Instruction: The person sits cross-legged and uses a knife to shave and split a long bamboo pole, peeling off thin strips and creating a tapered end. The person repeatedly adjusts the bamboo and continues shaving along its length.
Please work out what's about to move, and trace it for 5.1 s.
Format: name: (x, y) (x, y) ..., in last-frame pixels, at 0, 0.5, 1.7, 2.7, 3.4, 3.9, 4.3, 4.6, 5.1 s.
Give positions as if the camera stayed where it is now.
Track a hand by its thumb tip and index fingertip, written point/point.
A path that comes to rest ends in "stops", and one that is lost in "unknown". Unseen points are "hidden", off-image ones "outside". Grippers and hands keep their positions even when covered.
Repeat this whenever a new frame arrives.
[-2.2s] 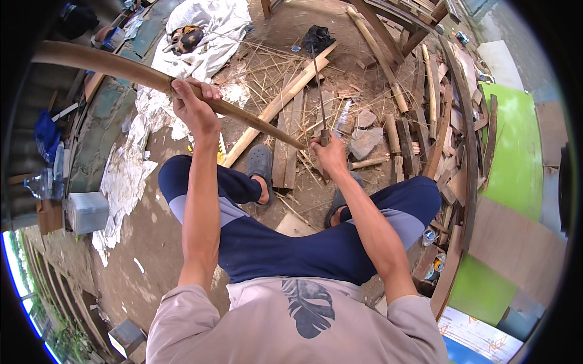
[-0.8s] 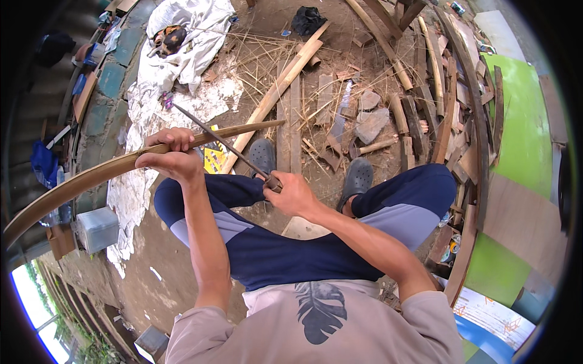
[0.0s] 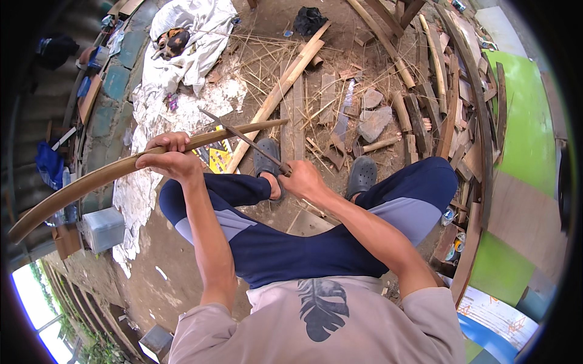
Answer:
long split bamboo pole: (159, 152) (157, 150) (158, 139) (173, 147) (190, 139) (191, 135) stops
long knife with wooden handle: (251, 143) (267, 145) (305, 139) (301, 149) (272, 146) (286, 142) (307, 148) (297, 143) (301, 142)
left hand: (134, 169)/(165, 141) (131, 167)/(164, 139) (133, 153)/(165, 129) (119, 181)/(152, 143) (136, 142)/(147, 149) (140, 138)/(151, 144) (144, 141)/(154, 143) unknown
right hand: (279, 177)/(287, 173) (288, 175)/(294, 174) (308, 166)/(318, 173) (307, 173)/(318, 181) (294, 167)/(296, 166) (304, 167)/(308, 169) (311, 167)/(315, 169) (308, 167)/(312, 169) (314, 168)/(318, 167)

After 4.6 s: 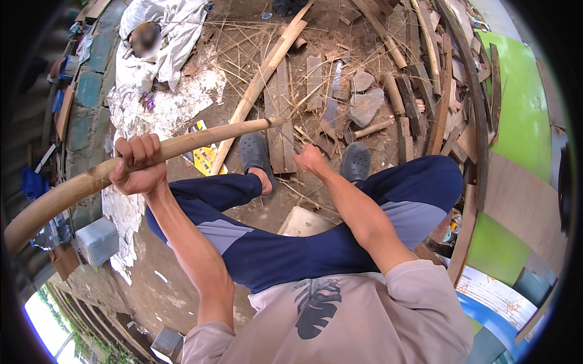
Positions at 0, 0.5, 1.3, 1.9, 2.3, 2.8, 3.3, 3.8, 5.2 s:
long split bamboo pole: (168, 149) (167, 149) (171, 146) (164, 151) (165, 152) (169, 145) (164, 153) (158, 156) (142, 175)
long knife with wooden handle: (283, 134) (288, 132) (284, 130) (273, 138) (287, 138) (294, 135) (258, 139) (289, 143) (243, 148)
right hand: (297, 158)/(302, 159) (304, 158)/(308, 156) (296, 159)/(299, 156) (297, 165)/(299, 164) (301, 163)/(306, 162) (302, 160)/(307, 162) (282, 168)/(285, 165) (297, 165)/(302, 164) (262, 173)/(268, 171)

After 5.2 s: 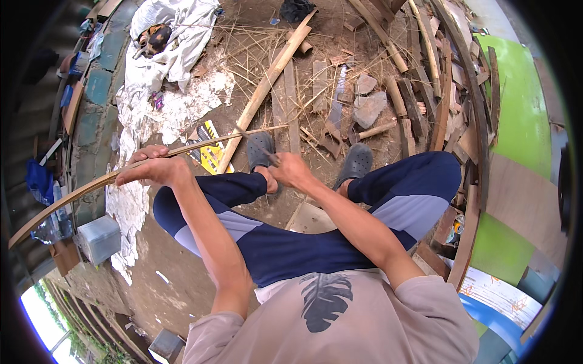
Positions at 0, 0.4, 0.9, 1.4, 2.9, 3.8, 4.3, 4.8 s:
long split bamboo pole: (155, 158) (153, 161) (157, 155) (159, 146) (149, 113) (206, 112) (185, 113) (160, 128)
long knife with wooden handle: (254, 144) (234, 144) (256, 150) (283, 146) (300, 105) (279, 98) (292, 87) (300, 96)
left hand: (115, 186)/(142, 159) (116, 189)/(144, 161) (115, 183)/(143, 156) (113, 172)/(145, 148) (162, 111)/(177, 101) (139, 93)/(173, 60) (126, 96)/(160, 96) (163, 120)/(188, 108)
right hand: (271, 168)/(277, 167) (266, 177)/(272, 175) (279, 180)/(283, 177) (299, 172)/(304, 171) (317, 145)/(330, 146) (294, 178)/(307, 157) (301, 147)/(311, 141) (307, 145)/(317, 141)

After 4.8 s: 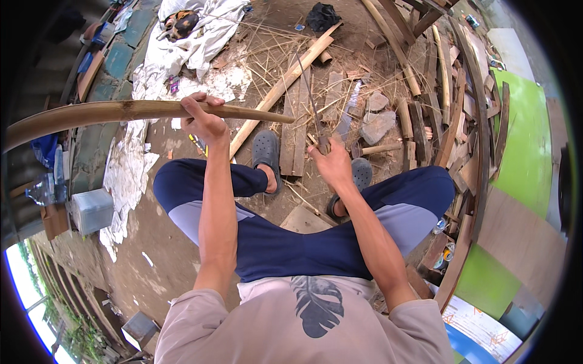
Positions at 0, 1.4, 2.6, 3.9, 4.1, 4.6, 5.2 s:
long split bamboo pole: (173, 109) (190, 119) (180, 111) (179, 120) (183, 116) stops
long knife with wooden handle: (312, 102) (239, 134) (282, 137) (276, 136) (280, 130) (290, 131) (276, 134)
left hand: (179, 102)/(203, 95) (161, 128)/(197, 113) (156, 119)/(194, 107) (149, 126)/(186, 113) (150, 125)/(186, 111) (152, 118)/(189, 109) (147, 121)/(183, 111)
right hand: (311, 150)/(320, 148) (267, 176)/(275, 174) (295, 164)/(299, 165) (284, 162)/(287, 163) (287, 158)/(291, 161) (303, 159)/(306, 160) (295, 160)/(298, 160)

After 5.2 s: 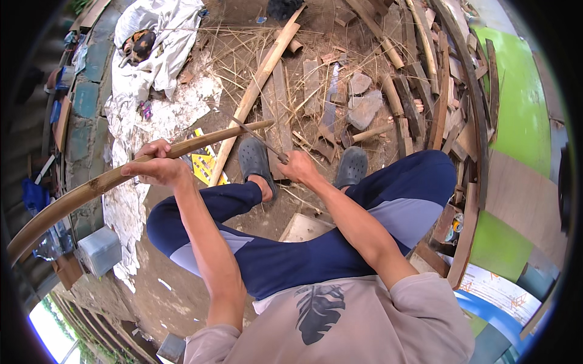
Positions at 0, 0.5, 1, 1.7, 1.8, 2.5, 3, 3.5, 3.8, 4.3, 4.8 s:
long split bamboo pole: (150, 158) (153, 157) (119, 163) (245, 16) (294, 15) (287, 71) (207, 114) (211, 135) (204, 157) (153, 223) (160, 205)
long knife with wooden handle: (261, 140) (270, 138) (283, 95) (328, 61) (356, 57) (361, 50) (314, 50) (211, 73) (193, 72) (157, 87) (215, 85)
left hand: (120, 176)/(154, 151) (116, 175)/(149, 152) (115, 173)/(145, 134) outside (245, 41)/(273, 44) (261, 150)/(251, 153) (177, 134)/(156, 144) (199, 152)/(187, 143) (198, 178)/(179, 161) (89, 314)/(94, 275) (98, 283)/(118, 250)
right hand: (286, 165)/(289, 163) (295, 167)/(300, 168) (299, 145)/(310, 139) (287, 134)/(303, 122) (303, 114)/(319, 108) (321, 103)/(328, 99) (304, 108)/(309, 97) (238, 138)/(246, 100) (228, 131)/(233, 101) (219, 134)/(218, 111) (251, 140)/(265, 123)

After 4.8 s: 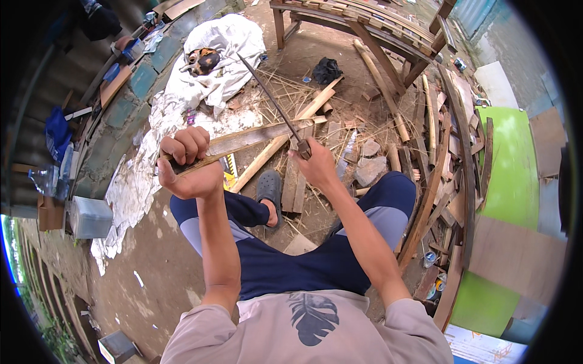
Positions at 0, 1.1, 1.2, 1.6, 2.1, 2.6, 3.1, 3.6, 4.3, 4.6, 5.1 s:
long split bamboo pole: (246, 138) (244, 150) (241, 151) (238, 150) (243, 150) (236, 151) (235, 154) (237, 150) (234, 149) (237, 148) (198, 155)
long knife with wooden handle: (277, 107) (288, 154) (283, 151) (276, 153) (246, 172) (289, 152) (287, 153) (279, 153) (294, 155) (294, 157) (260, 153)
left hand: (157, 165)/(182, 161) (165, 182)/(179, 185) (162, 183)/(176, 185) (162, 183)/(174, 188) (160, 183)/(172, 188) (162, 180)/(173, 187) (163, 179)/(174, 186) (164, 184)/(174, 189) (148, 187)/(163, 186) (175, 187)/(183, 157) (126, 160)/(140, 177)
right hand: (288, 152)/(300, 145) (293, 191)/(299, 190) (297, 191)/(303, 190) (293, 194)/(298, 193) (288, 201)/(293, 198) (301, 188)/(306, 187) (301, 186)/(306, 185) (297, 191)/(302, 189) (301, 187)/(307, 192) (300, 186)/(306, 191) (280, 195)/(290, 194)

